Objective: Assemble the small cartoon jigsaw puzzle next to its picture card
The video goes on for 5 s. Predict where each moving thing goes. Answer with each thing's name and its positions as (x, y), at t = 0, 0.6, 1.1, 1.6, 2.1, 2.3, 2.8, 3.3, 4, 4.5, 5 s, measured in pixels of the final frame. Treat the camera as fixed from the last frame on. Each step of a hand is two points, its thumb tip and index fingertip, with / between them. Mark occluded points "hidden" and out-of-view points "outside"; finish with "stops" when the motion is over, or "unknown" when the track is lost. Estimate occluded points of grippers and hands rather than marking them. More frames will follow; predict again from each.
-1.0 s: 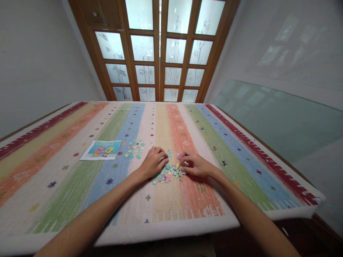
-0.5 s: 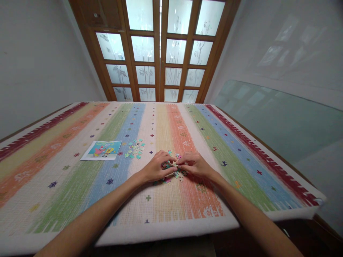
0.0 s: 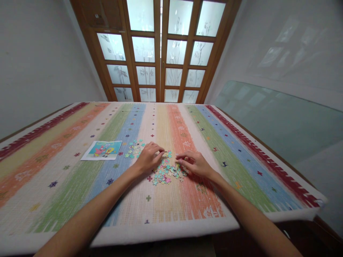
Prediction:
small pastel jigsaw piece: (164, 153) (145, 143) hidden hidden hidden hidden hidden hidden hidden hidden hidden
left hand: (163, 153)/(164, 154) (144, 143)/(147, 143) (138, 144)/(147, 142) (139, 143)/(145, 143) (142, 144)/(144, 141) (142, 146)/(143, 141) (141, 144)/(144, 144) (146, 144)/(148, 145) (177, 171)/(180, 170) (173, 164)/(172, 166) (177, 170)/(177, 170)
right hand: (178, 162)/(176, 160) (180, 161)/(177, 161) (188, 157)/(182, 157) (189, 156)/(184, 157) (187, 160)/(184, 161) (187, 162)/(184, 162) (188, 161)/(186, 162) (189, 165)/(186, 165) (182, 166)/(179, 167) (181, 168)/(180, 169) (180, 170)/(179, 170)

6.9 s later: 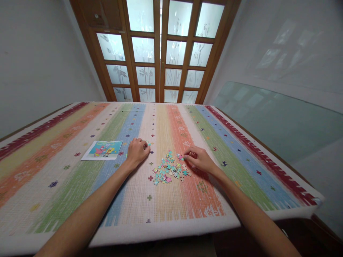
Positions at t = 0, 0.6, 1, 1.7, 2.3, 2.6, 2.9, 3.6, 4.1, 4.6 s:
pale green jigsaw piece: hidden hidden (169, 160) (153, 150) (148, 148) (148, 148) (148, 149) (148, 150) (148, 150) hidden
teal jigsaw piece: hidden hidden hidden hidden (185, 173) (185, 173) (185, 173) (186, 172) (177, 174) (161, 159)
left hand: (149, 146)/(147, 149) (167, 161)/(166, 161) (170, 163)/(172, 161) (151, 147)/(150, 150) (147, 149)/(143, 152) (147, 149)/(145, 151) (147, 149)/(146, 152) (141, 146)/(144, 148) (173, 173)/(173, 163) (159, 158)/(158, 162)
right hand: (185, 156)/(185, 158) (188, 162)/(187, 162) (187, 164)/(186, 163) (184, 160)/(183, 162) (190, 163)/(186, 164) (189, 172)/(187, 169) (188, 173)/(188, 171) (189, 174)/(187, 172) (179, 175)/(180, 173) (181, 175)/(179, 173)

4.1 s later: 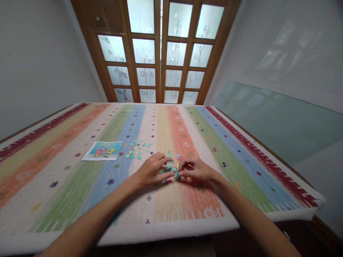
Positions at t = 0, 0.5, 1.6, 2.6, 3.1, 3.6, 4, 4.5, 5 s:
teal jigsaw piece: (176, 175) (161, 159) (157, 156) (129, 138) (129, 142) (132, 141) (132, 142) (132, 142) hidden
turquoise jigsaw piece: hidden hidden hidden hidden hidden (181, 178) (177, 178) (178, 178) (148, 145)
left hand: (173, 173)/(173, 164) (159, 159)/(158, 162) (156, 157)/(156, 158) (129, 139)/(129, 142) (128, 143)/(131, 144) (129, 143)/(134, 140) (165, 166)/(168, 166) (176, 183)/(176, 184) (146, 145)/(146, 145)
right hand: (178, 176)/(180, 174) (180, 175)/(179, 173) (179, 174)/(180, 173) (178, 168)/(177, 169) (178, 167)/(177, 168) (182, 180)/(182, 177) (179, 181)/(177, 178) (182, 178)/(179, 178) (180, 181)/(179, 181)

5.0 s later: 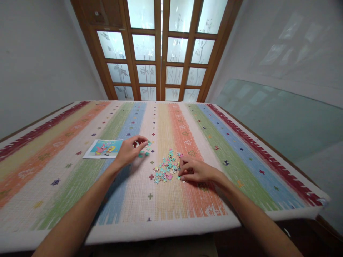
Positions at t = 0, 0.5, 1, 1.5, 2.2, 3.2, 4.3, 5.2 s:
turquoise jigsaw piece: (149, 143) (136, 138) hidden hidden hidden hidden hidden hidden
pale green jigsaw piece: hidden hidden hidden (178, 174) (173, 173) (134, 158) stops
left hand: (147, 143)/(147, 143) (136, 137)/(138, 137) (142, 148)/(142, 149) (143, 159)/(142, 161) (171, 172)/(170, 176) (135, 159)/(129, 161) (172, 174)/(171, 175) (170, 171)/(169, 174)
right hand: (181, 179)/(180, 179) (184, 178)/(181, 177) (183, 176)/(181, 177) (182, 175)/(181, 177) (175, 174)/(177, 173) (180, 165)/(180, 167) (182, 172)/(176, 169) (183, 173)/(179, 171)

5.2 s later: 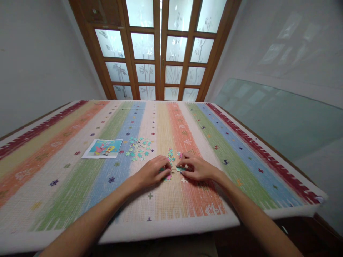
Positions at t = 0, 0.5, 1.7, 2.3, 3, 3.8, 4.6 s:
small pastel jigsaw piece: (170, 170) (134, 156) hidden hidden hidden hidden hidden
green-blue jigsaw piece: hidden (178, 169) (175, 176) (166, 168) (133, 158) (125, 160) (127, 161)
left hand: (170, 171)/(169, 174) (135, 155)/(131, 156) (174, 178)/(170, 176) (166, 171)/(165, 170) (134, 161)/(131, 161) (124, 162)/(122, 162) (123, 162)/(120, 164)
right hand: (183, 173)/(178, 171) (182, 173)/(178, 171) (176, 177)/(178, 175) (176, 172)/(177, 174) (180, 167)/(180, 169) (179, 168)/(180, 169) (185, 160)/(186, 162)

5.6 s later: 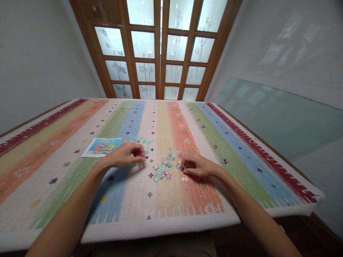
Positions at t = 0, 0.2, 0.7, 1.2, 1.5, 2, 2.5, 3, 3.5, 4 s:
dark-patterned jigsaw piece: hidden (182, 165) (178, 165) (169, 160) (137, 157) (123, 159) (124, 159) (124, 159) hidden hidden
light green jigsaw piece: hidden hidden hidden hidden hidden hidden (179, 167) (174, 174) (142, 162) (139, 163)
left hand: (146, 160)/(142, 160) (165, 167)/(163, 168) (175, 171)/(176, 171) (168, 164)/(164, 166) (135, 161)/(129, 164) (123, 161)/(116, 162) (145, 157)/(138, 159) (173, 178)/(170, 183) (143, 162)/(136, 165) (134, 166)/(127, 161)
right hand: (185, 172)/(185, 172) (185, 166)/(185, 167) (179, 167)/(180, 168) (180, 165)/(182, 166) (184, 169)/(186, 170) (183, 169)/(186, 169) (181, 169)/(184, 168) (174, 176)/(178, 175) (176, 168)/(180, 171) (180, 163)/(184, 165)

